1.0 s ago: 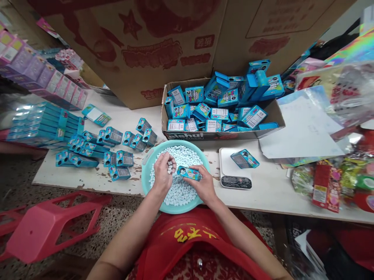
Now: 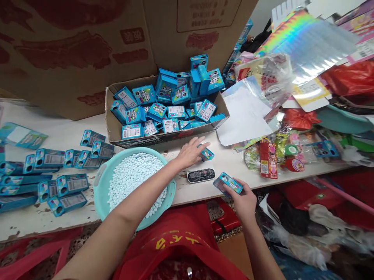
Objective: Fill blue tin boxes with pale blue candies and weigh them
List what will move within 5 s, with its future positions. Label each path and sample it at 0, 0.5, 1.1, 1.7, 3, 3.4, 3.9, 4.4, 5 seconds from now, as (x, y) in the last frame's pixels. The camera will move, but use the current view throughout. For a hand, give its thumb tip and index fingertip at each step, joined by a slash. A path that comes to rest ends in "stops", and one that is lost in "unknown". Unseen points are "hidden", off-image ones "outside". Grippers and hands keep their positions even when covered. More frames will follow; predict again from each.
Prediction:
blue tin box: (228, 184) (202, 155) (202, 155) (202, 155) (179, 143) (169, 190) (156, 196) (160, 196) (188, 206)
blue tin box: (206, 154) (167, 167) (157, 192) (171, 202) (204, 157) stops
left hand: (201, 158)/(209, 149) (162, 170)/(162, 159) (132, 176)/(139, 180) (133, 175)/(135, 179) (177, 146)/(174, 139) (153, 184)/(159, 178) (139, 177)/(141, 180) (140, 179)/(140, 173) (148, 181)/(148, 182)
right hand: (226, 185)/(232, 180) (198, 159)/(210, 148) (151, 202)/(157, 190) (167, 211)/(173, 196) (203, 160)/(208, 156) (166, 199)/(170, 187) (150, 205)/(156, 194) (155, 207)/(160, 196) (183, 213)/(186, 199)

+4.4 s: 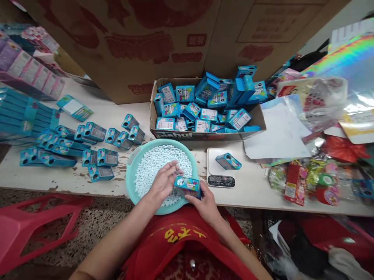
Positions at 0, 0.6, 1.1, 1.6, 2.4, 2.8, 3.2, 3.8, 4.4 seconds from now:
blue tin box: (188, 187) (213, 203) (231, 201) (239, 201) (186, 173) (139, 171) (81, 137) (98, 138) (99, 139)
blue tin box: (228, 162) (228, 162) (231, 160) (231, 162) (118, 154) stops
blue tin box: hidden hidden hidden hidden hidden hidden hidden (166, 112) (194, 151)
left hand: (178, 166)/(176, 161) (177, 171)/(176, 172) (228, 156)/(232, 159) (231, 163)/(237, 160) (116, 157)/(114, 153) (133, 177)/(135, 163) (83, 138)/(73, 133) (99, 139)/(94, 136) (154, 170)/(149, 162)
right hand: (186, 195)/(190, 186) (211, 208)/(214, 196) (231, 204)/(232, 196) (239, 204)/(239, 198) (179, 182)/(184, 173) (136, 180)/(143, 162) (177, 115)/(180, 107) (167, 120)/(167, 108) (193, 166)/(190, 146)

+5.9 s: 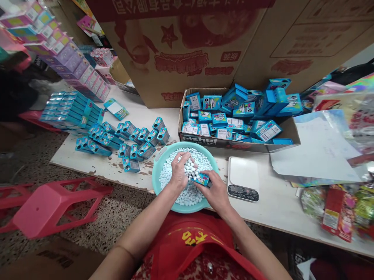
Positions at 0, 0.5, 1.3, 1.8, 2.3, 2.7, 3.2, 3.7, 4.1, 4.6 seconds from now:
blue tin box: (202, 180) (201, 178) (201, 176) (201, 177) (202, 179) (210, 180) (204, 178) (200, 176) stops
left hand: (190, 153)/(189, 156) (192, 152)/(191, 155) (193, 152)/(192, 158) (193, 152)/(194, 158) (182, 149)/(186, 152) (199, 166)/(197, 164) (188, 159)/(187, 161) (188, 152)/(187, 153) (193, 153)/(191, 155) (194, 151)/(191, 155)
right hand: (196, 182)/(199, 174) (196, 181)/(199, 173) (196, 179)/(200, 172) (197, 180)/(200, 172) (200, 182)/(204, 173) (208, 182)/(212, 174) (201, 179)/(205, 172) (195, 179)/(199, 172) (197, 179)/(200, 172) (198, 180)/(201, 172)

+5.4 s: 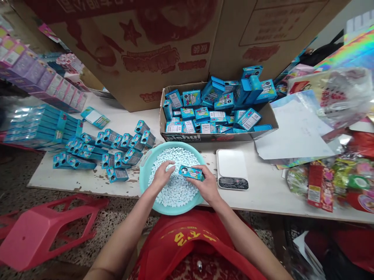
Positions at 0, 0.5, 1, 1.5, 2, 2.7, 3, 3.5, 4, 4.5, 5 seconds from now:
blue tin box: (191, 173) (226, 164) (238, 161) stops
blue tin box: (174, 128) (174, 128) (176, 122) (190, 156) (188, 165) (206, 180) (200, 177) (187, 180) (186, 180) (187, 178) (189, 177)
left hand: (176, 164)/(175, 163) (176, 129)/(176, 126) (176, 130)/(178, 122) (188, 150)/(190, 154) (185, 165)/(189, 166) (185, 162)/(182, 165) (177, 160)/(177, 165) (172, 157)/(172, 162) (175, 157)/(175, 161) (178, 157)/(178, 160) (182, 158)/(181, 161)
right hand: (188, 176)/(192, 168) (226, 165)/(233, 160) (244, 162)/(262, 155) (204, 174)/(216, 160) (182, 183)/(192, 168) (210, 174)/(211, 172) (196, 180)/(201, 172) (182, 183)/(185, 175) (182, 183)/(186, 175) (183, 184)/(187, 174) (184, 180)/(185, 173)

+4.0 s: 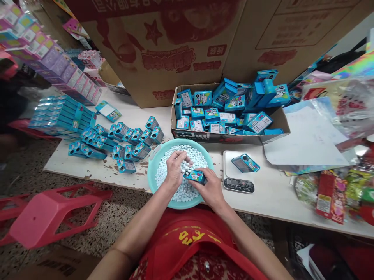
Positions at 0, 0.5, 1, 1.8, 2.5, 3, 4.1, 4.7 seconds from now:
blue tin box: (195, 175) (195, 174) (197, 173) (196, 165) (202, 169) (190, 170) (191, 171) (205, 179)
left hand: (187, 152)/(185, 156) (190, 152)/(188, 155) (193, 153)/(191, 156) (179, 144)/(186, 146) (181, 158)/(178, 165) (175, 148)/(176, 154) (183, 145)/(182, 153) (179, 142)/(179, 147)
right hand: (191, 178)/(194, 170) (192, 178)/(195, 170) (192, 175)/(194, 168) (193, 169)/(198, 161) (198, 171)/(203, 164) (185, 173)/(189, 165) (188, 172)/(191, 165) (203, 183)/(208, 174)

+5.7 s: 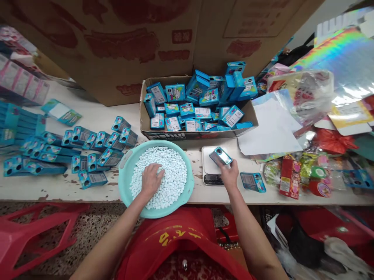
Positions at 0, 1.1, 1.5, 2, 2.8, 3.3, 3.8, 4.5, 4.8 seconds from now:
blue tin box: (221, 158) (181, 177) (183, 176) (220, 165) (221, 160) (219, 160) (175, 175) (186, 171) (222, 160)
left hand: (162, 170)/(163, 167) (162, 158)/(168, 162) (167, 157)/(170, 162) (167, 157)/(169, 160) (168, 161)/(169, 162) (164, 158)/(165, 165) (154, 152)/(160, 163) (160, 146)/(165, 155) (168, 166)/(167, 168)
right hand: (219, 159)/(227, 156) (176, 181)/(179, 171) (180, 181)/(185, 170) (217, 167)/(224, 163) (236, 180)/(235, 176) (218, 161)/(225, 156) (168, 180)/(171, 171) (183, 176)/(188, 167) (222, 160)/(227, 157)

